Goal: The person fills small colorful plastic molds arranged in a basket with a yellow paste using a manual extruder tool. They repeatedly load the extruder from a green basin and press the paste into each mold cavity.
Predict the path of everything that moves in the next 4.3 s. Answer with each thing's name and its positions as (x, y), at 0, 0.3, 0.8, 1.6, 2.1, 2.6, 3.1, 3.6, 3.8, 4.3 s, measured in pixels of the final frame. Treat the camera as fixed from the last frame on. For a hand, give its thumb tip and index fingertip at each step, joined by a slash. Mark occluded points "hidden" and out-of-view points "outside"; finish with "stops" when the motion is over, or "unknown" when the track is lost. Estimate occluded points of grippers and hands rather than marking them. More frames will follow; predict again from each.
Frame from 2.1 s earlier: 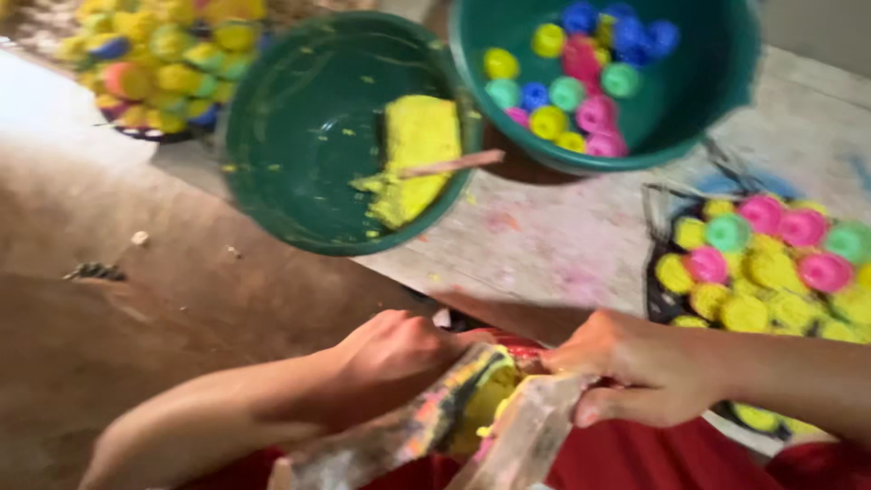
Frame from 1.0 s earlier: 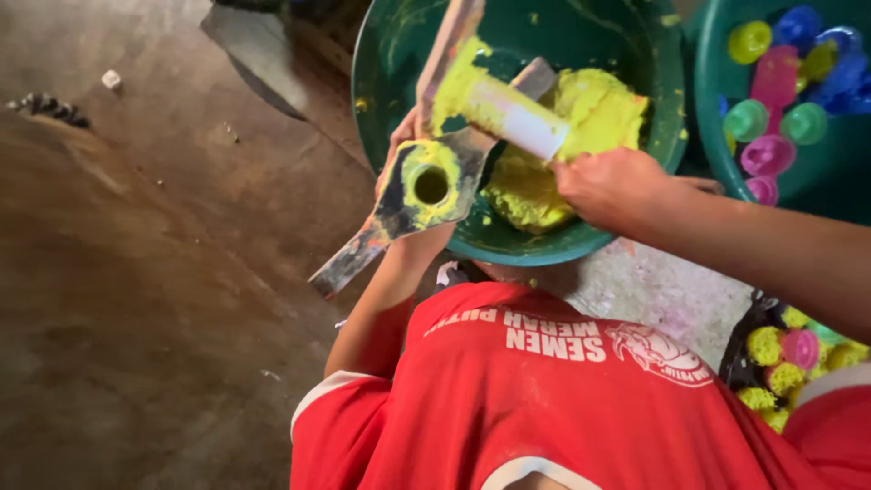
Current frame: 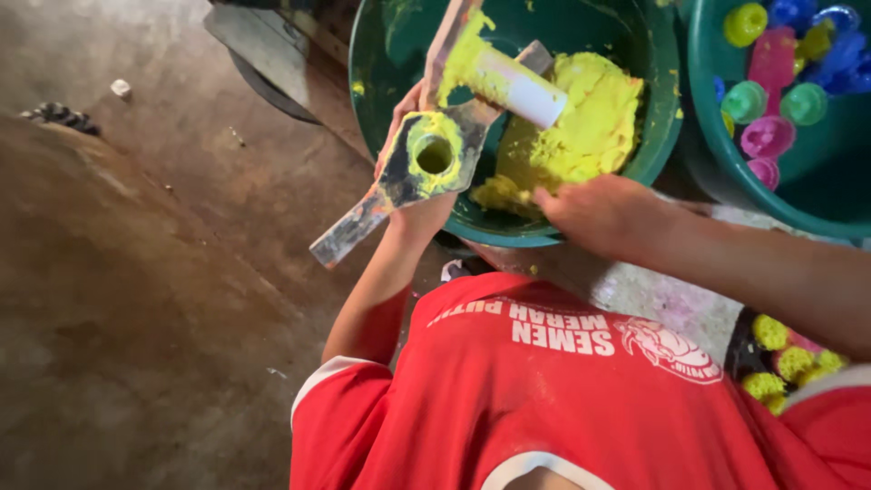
manual extruder press with plunger: (438, 143) (451, 125) (500, 149) (473, 83) (469, 84) (513, 175) (512, 172) (514, 166) (459, 138) (499, 161)
wooden spatula stick: (606, 207) (677, 199) (743, 196) (567, 160) (550, 181) (630, 185) (645, 190) (650, 195) (717, 179) (668, 180)
left hand: (468, 129)/(436, 77) (471, 127)/(454, 80) (524, 172)/(533, 117) (499, 95)/(463, 41) (501, 110)/(481, 50) (538, 201)/(557, 132) (546, 205)/(556, 135) (536, 203)/(545, 130) (502, 167)/(491, 99) (516, 180)/(517, 112)
right hand: (579, 217)/(548, 195) (716, 224)/(663, 200) (668, 214)/(665, 192) (583, 195)/(571, 144) (575, 205)/(567, 169) (589, 203)/(591, 189) (598, 210)/(599, 199) (596, 204)/(597, 190) (699, 199)/(706, 195) (611, 200)/(602, 175)

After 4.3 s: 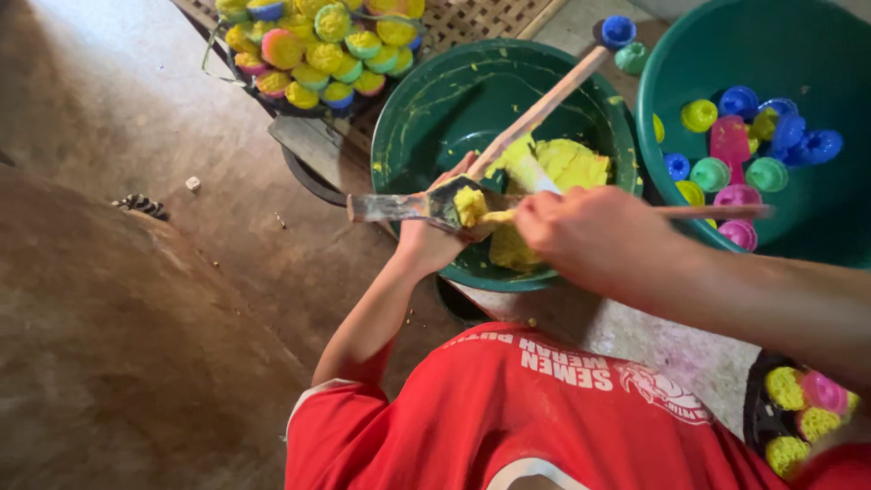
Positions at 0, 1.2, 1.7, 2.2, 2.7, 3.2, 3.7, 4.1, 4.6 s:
manual extruder press with plunger: (463, 197) (415, 138) (783, 381) outside outside outside outside outside outside
wooden spatula stick: (619, 214) (540, 181) (559, 139) stops
left hand: (479, 213)/(476, 156) (450, 181)/(445, 153) (735, 405)/(765, 369) outside outside outside outside outside outside
right hand: (546, 222)/(538, 202) (565, 212)/(584, 151) outside outside outside outside outside outside outside

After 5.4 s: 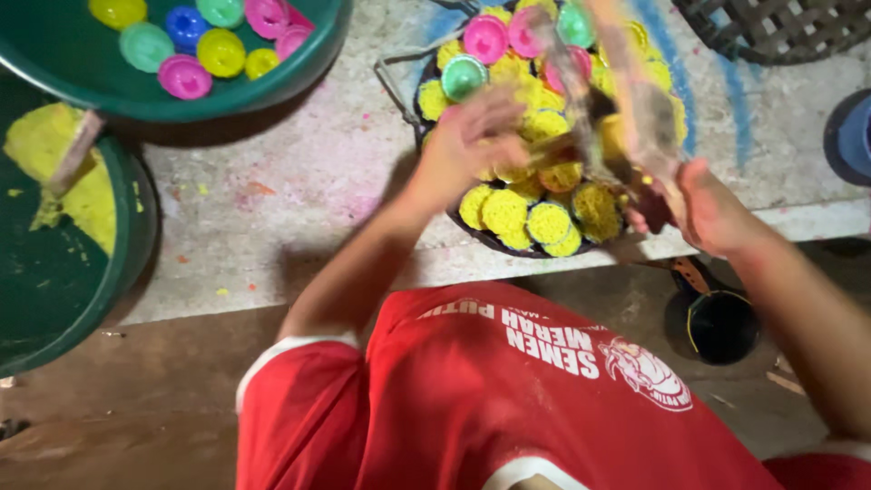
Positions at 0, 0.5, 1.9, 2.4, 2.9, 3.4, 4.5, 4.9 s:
manual extruder press with plunger: (619, 129) (526, 67) (509, 61) (523, 63) (556, 30) (386, 483) outside outside
wooden spatula stick: (71, 161) (71, 161) (71, 161) (71, 161) (71, 161) (71, 161) (71, 161) (156, 182)
left hand: (510, 148)/(531, 96) outside outside (422, 14)/(472, 52) (421, 164)/(427, 104) (418, 405)/(451, 372) outside outside
right hand: (698, 162)/(624, 178) (584, 67)/(582, 127) (568, 62)/(573, 107) (579, 76)/(581, 122) (600, 73)/(581, 109) outside outside (93, 279)/(72, 267)

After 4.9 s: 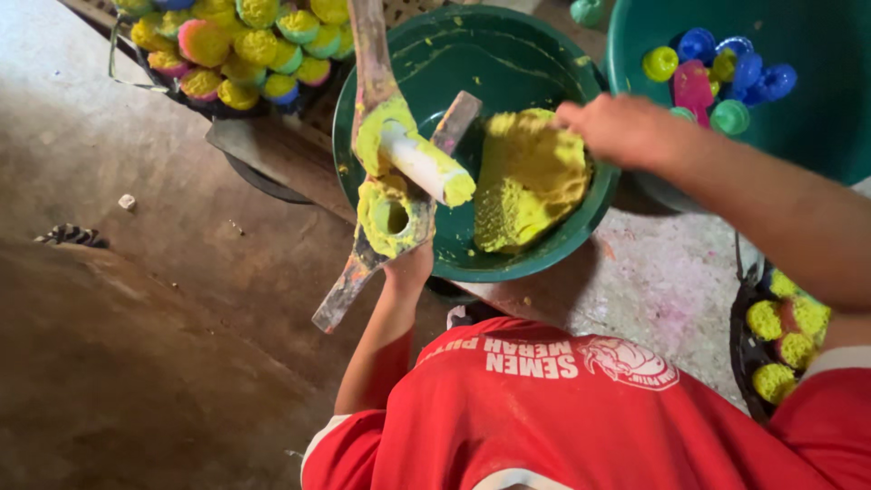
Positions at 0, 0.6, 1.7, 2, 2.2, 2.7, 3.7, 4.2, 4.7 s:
manual extruder press with plunger: (395, 197) (392, 181) (478, 160) (448, 155) (472, 155) (450, 141) (404, 114) (433, 101) (384, 82)
wooden spatula stick: (578, 125) (590, 189) (636, 150) (662, 183) (626, 166) (671, 155) (532, 128) (537, 143) (565, 182)
left hand: (428, 212)/(407, 193) (425, 201)/(424, 185) (477, 186)/(477, 120) (464, 176)/(453, 113) (474, 153)/(471, 90) (446, 126)/(434, 66) (429, 136)/(408, 84) (457, 116)/(414, 43) (432, 111)/(387, 58)
right hand: (571, 138)/(557, 126) (596, 195)/(554, 181) (586, 189)/(583, 178) (614, 206)/(609, 193) (572, 186)/(577, 179) (636, 175)/(627, 161) (542, 168)/(529, 126) (551, 174)/(535, 151) (588, 186)/(579, 175)

